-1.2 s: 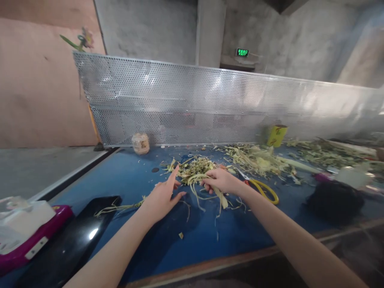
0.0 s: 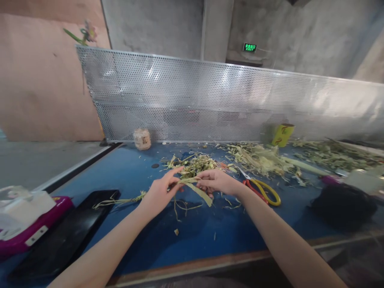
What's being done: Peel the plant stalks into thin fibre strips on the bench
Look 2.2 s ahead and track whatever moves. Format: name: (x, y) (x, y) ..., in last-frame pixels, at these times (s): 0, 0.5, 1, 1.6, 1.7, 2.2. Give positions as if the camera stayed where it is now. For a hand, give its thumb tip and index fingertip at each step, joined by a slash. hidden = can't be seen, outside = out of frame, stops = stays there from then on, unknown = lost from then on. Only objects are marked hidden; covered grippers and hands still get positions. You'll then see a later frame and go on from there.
curled pale green stalk strip with thin fibres: (193, 186) (188, 187) (187, 185) (182, 175) (179, 176) (183, 186)
left hand: (181, 184)/(183, 167) (179, 183)/(180, 169) (177, 182)/(178, 171) (173, 173)/(166, 160) (170, 172)/(158, 159) (174, 177)/(163, 157)
right hand: (197, 182)/(194, 184) (200, 183)/(197, 186) (215, 163)/(211, 164) (194, 170)/(197, 171) (185, 174)/(187, 175) (171, 192)/(173, 195)

